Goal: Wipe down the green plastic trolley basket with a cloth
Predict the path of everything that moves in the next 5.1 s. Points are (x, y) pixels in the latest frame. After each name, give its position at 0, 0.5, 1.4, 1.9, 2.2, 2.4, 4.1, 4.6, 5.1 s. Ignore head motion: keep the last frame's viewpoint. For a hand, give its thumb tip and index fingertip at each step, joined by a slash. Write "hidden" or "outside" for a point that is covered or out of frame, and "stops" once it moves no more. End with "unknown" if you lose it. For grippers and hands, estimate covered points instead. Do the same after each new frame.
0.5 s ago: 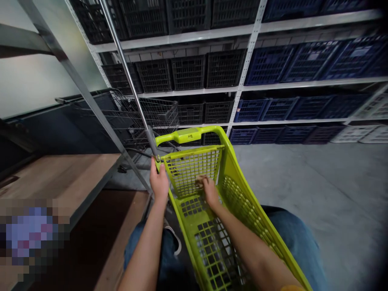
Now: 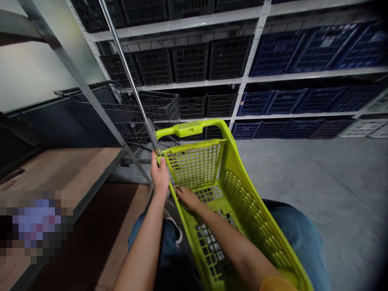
small beige cloth: (178, 191) (201, 185) (170, 169) (172, 160) (179, 196) (177, 185) (179, 184) (183, 199) (188, 229)
left hand: (163, 157)/(154, 149) (163, 155)/(155, 147) (160, 155)/(154, 148) (160, 154)/(155, 147) (160, 154)/(155, 147) (160, 153)/(155, 146) (174, 204)/(175, 195) (174, 202)/(176, 196) (175, 201)/(179, 197)
right hand: (184, 192)/(180, 189) (199, 192)/(194, 187) (172, 178)/(171, 174) (171, 168)/(169, 163) (175, 197)/(176, 198) (173, 188)/(173, 188) (177, 194)/(176, 189) (178, 204)/(179, 202) (182, 232)/(184, 230)

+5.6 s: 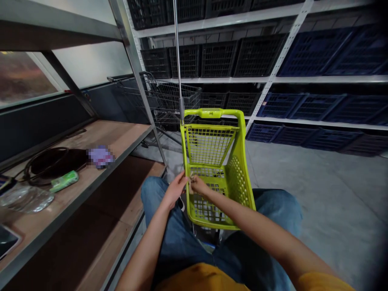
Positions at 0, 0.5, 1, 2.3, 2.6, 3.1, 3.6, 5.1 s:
small beige cloth: (192, 181) (192, 172) (193, 178) (197, 205) (194, 184) (191, 171) (202, 166) (212, 169)
left hand: (189, 176)/(187, 169) (189, 177)/(188, 170) (189, 177)/(188, 170) (189, 176)/(188, 170) (189, 174)/(184, 164) (192, 150)/(188, 142) (191, 151)/(188, 143) (190, 155)/(186, 145)
right hand: (188, 187)/(188, 183) (189, 182)/(190, 175) (190, 183)/(191, 179) (198, 210)/(193, 207) (198, 187)/(196, 186) (194, 174)/(189, 170) (203, 168)/(201, 167) (215, 171)/(214, 169)

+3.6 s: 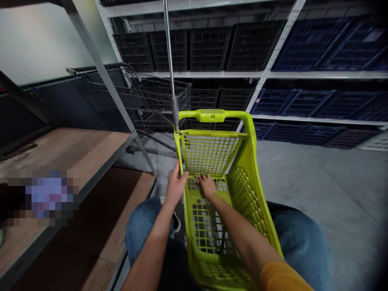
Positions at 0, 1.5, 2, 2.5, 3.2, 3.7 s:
small beige cloth: (199, 179) (211, 182) (209, 188) (206, 189) (201, 191) (195, 218)
right hand: (201, 183)/(198, 180) (215, 185)/(213, 181) (212, 194)/(209, 189) unknown

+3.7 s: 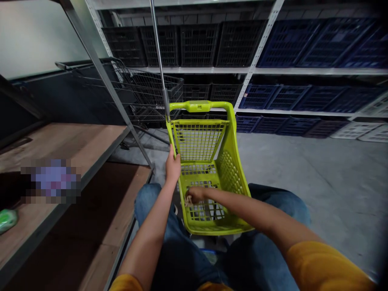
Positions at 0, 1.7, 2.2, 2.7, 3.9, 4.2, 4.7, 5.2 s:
small beige cloth: (189, 198) (197, 186) (198, 193) (191, 197) hidden hidden (206, 168) (193, 173)
left hand: (179, 154)/(172, 143) (175, 158)/(169, 147) (175, 159)/(169, 148) (176, 159)/(170, 148) (177, 161)/(170, 152) stops
right hand: (193, 202)/(190, 200) (198, 193)/(198, 191) (203, 196)/(200, 194) (195, 202)/(195, 199) (177, 180)/(176, 172) (180, 178)/(176, 174) (205, 169)/(203, 165) (196, 174)/(193, 174)

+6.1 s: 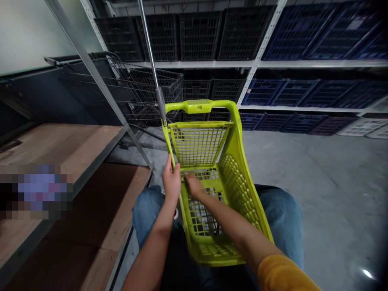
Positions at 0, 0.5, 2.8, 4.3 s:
left hand: (178, 164)/(172, 153) (179, 162)/(172, 152) (179, 161)/(175, 150) (184, 187)/(178, 173)

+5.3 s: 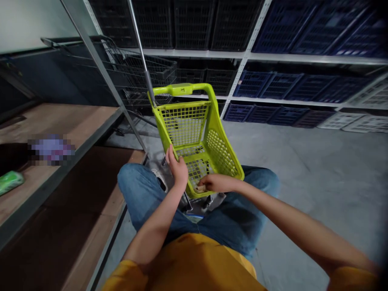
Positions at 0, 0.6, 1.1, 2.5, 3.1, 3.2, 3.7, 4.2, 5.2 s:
green plastic shopping trolley: (194, 144) (189, 139) (187, 146) (181, 153) (181, 151) stops
small beige cloth: (201, 187) (213, 173) (228, 163) (179, 136) (170, 117) (174, 134) (175, 129) (181, 133) (184, 128)
left hand: (180, 158)/(171, 145) (199, 168)/(191, 163) (203, 154)/(200, 148) (175, 155)/(172, 143) (176, 154)/(173, 143) (175, 154)/(173, 144) (176, 154)/(175, 143) stops
right hand: (208, 189)/(199, 191) (220, 173)/(212, 173) (233, 163)/(226, 164) (186, 144)/(185, 144) (175, 129)/(171, 126) (179, 139)/(176, 137) (183, 133)/(178, 130) (187, 138)/(185, 137) (191, 131)/(189, 129)

